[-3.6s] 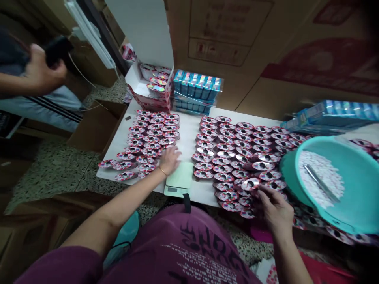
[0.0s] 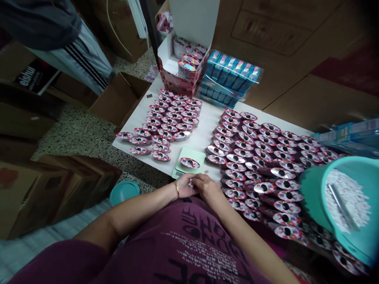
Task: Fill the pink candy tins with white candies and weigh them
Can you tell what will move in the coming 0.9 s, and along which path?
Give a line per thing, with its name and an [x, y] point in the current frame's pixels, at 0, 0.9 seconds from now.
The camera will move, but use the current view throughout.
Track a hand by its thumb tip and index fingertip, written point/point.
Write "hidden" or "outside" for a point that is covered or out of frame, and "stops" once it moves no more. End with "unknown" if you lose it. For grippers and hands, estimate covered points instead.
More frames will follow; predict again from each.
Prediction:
handful of white candies: [191, 183] [160, 176]
right hand: [195, 185]/[188, 183] [193, 165]/[186, 161]

